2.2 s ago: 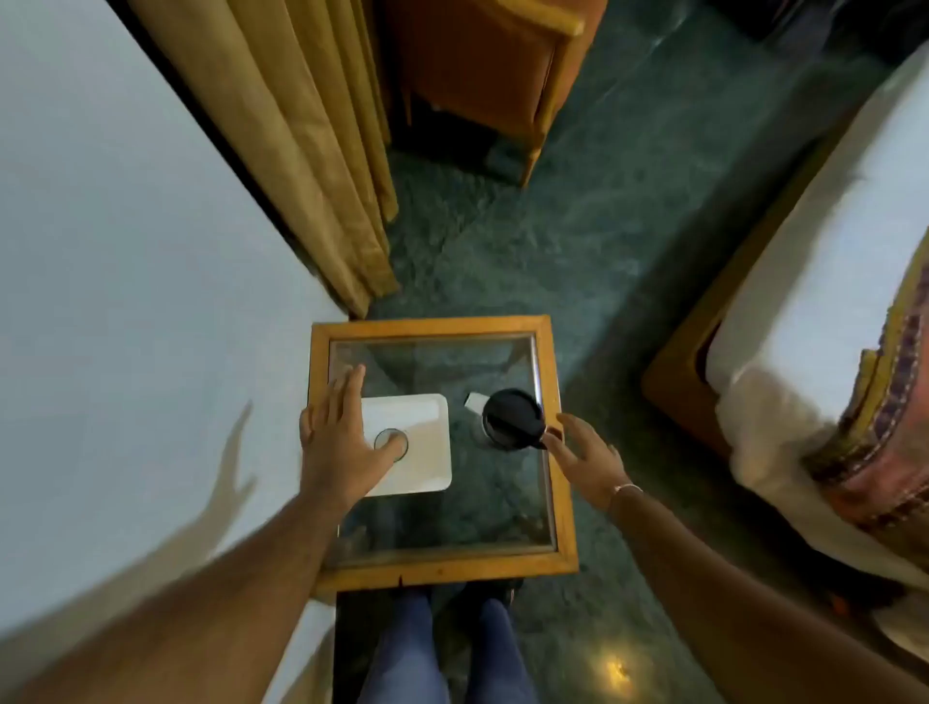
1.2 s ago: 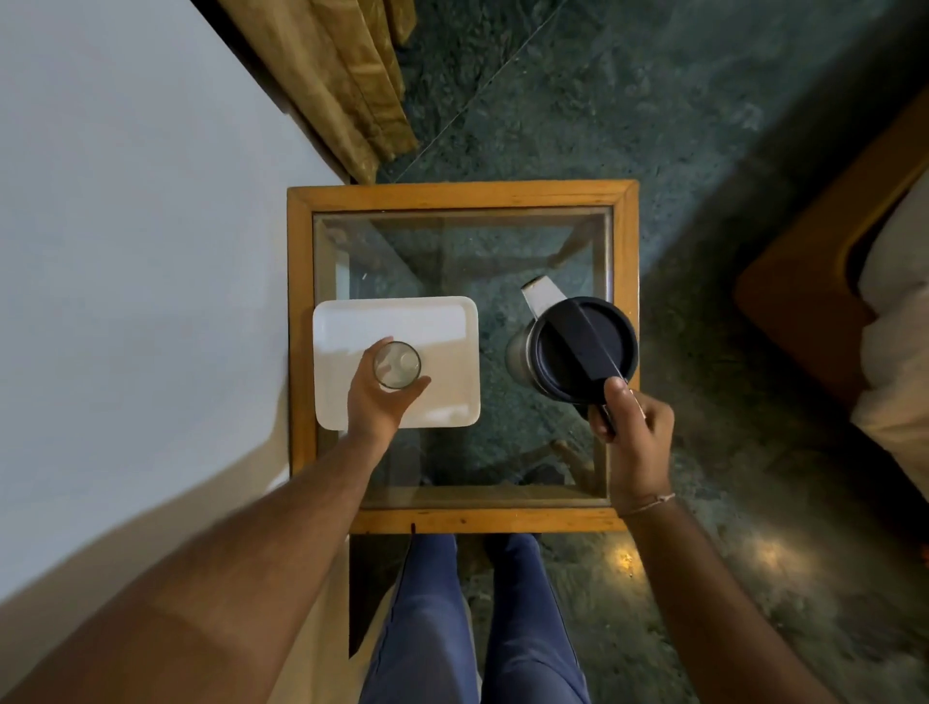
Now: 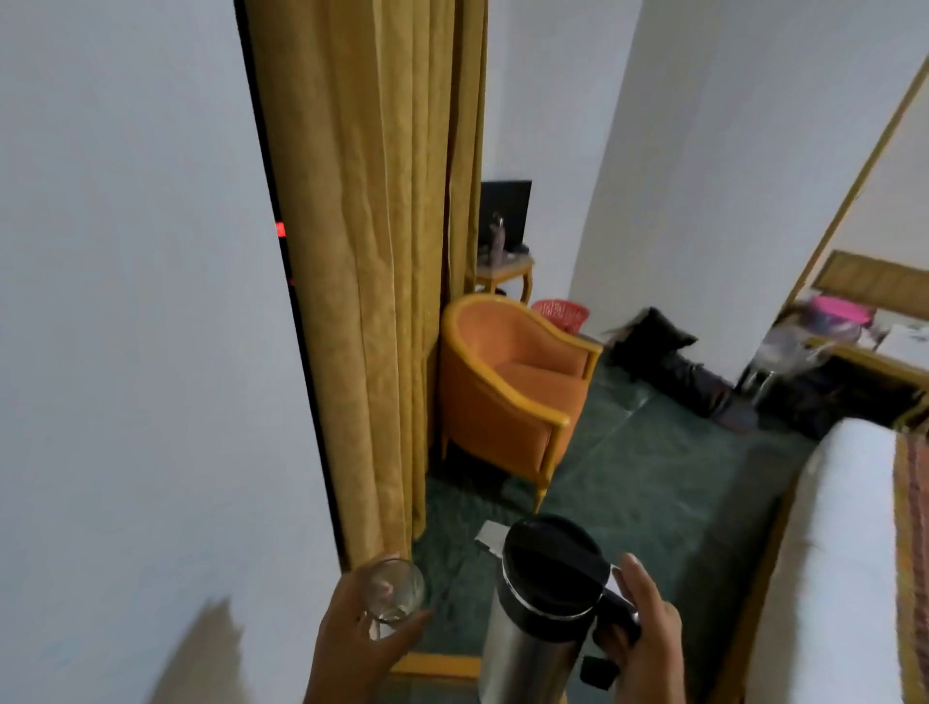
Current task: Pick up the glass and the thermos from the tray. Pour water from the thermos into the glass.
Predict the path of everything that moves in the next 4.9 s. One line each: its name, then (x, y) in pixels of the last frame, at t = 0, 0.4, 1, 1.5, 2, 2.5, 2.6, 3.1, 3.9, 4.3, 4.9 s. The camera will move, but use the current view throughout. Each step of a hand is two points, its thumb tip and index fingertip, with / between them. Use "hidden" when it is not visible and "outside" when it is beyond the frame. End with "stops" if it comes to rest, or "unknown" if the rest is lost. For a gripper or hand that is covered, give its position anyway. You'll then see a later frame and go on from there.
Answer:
clear drinking glass: (393, 597) (399, 508) (425, 375) (426, 374) (455, 396) (486, 400) (486, 403) (485, 406) (500, 411) stops
steel thermos with black lid: (541, 613) (594, 515) (655, 374) (703, 380) (796, 362) (847, 328) (849, 321) (836, 288) (836, 276) (837, 285) (829, 296)
left hand: (434, 636)/(396, 576) (442, 506)/(411, 452) (473, 347)/(446, 291) (489, 348)/(461, 276) (532, 380)/(484, 290) (569, 384)/(515, 297) (569, 386)/(515, 296) (553, 391)/(514, 319) (560, 403)/(521, 335) (563, 401)/(520, 327) (561, 398)/(517, 334)
right hand: (622, 561)/(607, 603) (720, 398)/(678, 436) (858, 57)/(835, 196) outside/(886, 100) (665, 37)/(795, 74) (617, 33)/(755, 54) (604, 35)/(746, 54) (559, 38)/(706, 42) (582, 2)/outside (586, 33)/(727, 33) (581, 64)/(714, 62)

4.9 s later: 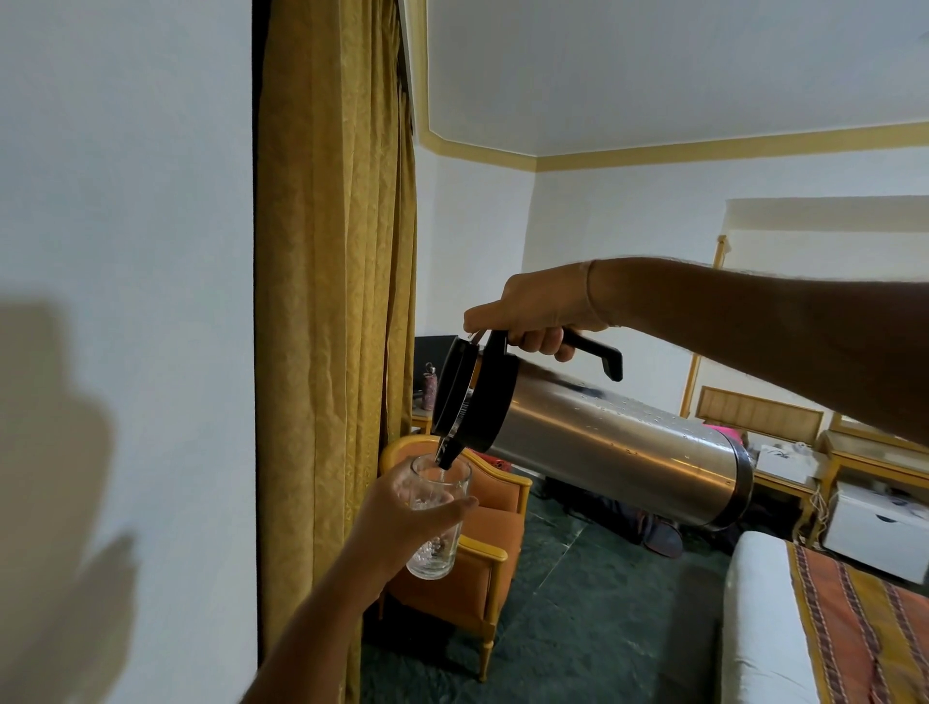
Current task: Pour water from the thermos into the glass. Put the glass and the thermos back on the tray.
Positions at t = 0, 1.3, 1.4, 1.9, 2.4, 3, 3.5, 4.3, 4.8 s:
clear drinking glass: (437, 517) (439, 531) (438, 532) (427, 531) (423, 528) (404, 611) outside outside outside
steel thermos with black lid: (591, 434) (590, 420) (589, 420) (577, 449) (558, 496) (547, 638) outside outside outside
left hand: (473, 502)/(445, 463) (476, 519)/(452, 476) (473, 520)/(452, 479) (464, 516)/(440, 477) (458, 516)/(445, 484) (442, 620)/(416, 567) outside outside outside
right hand: (467, 327)/(519, 338) (449, 330)/(500, 335) (446, 331)/(497, 335) (468, 330)/(518, 339) (527, 337)/(582, 381) (631, 551)/(615, 590) outside outside outside

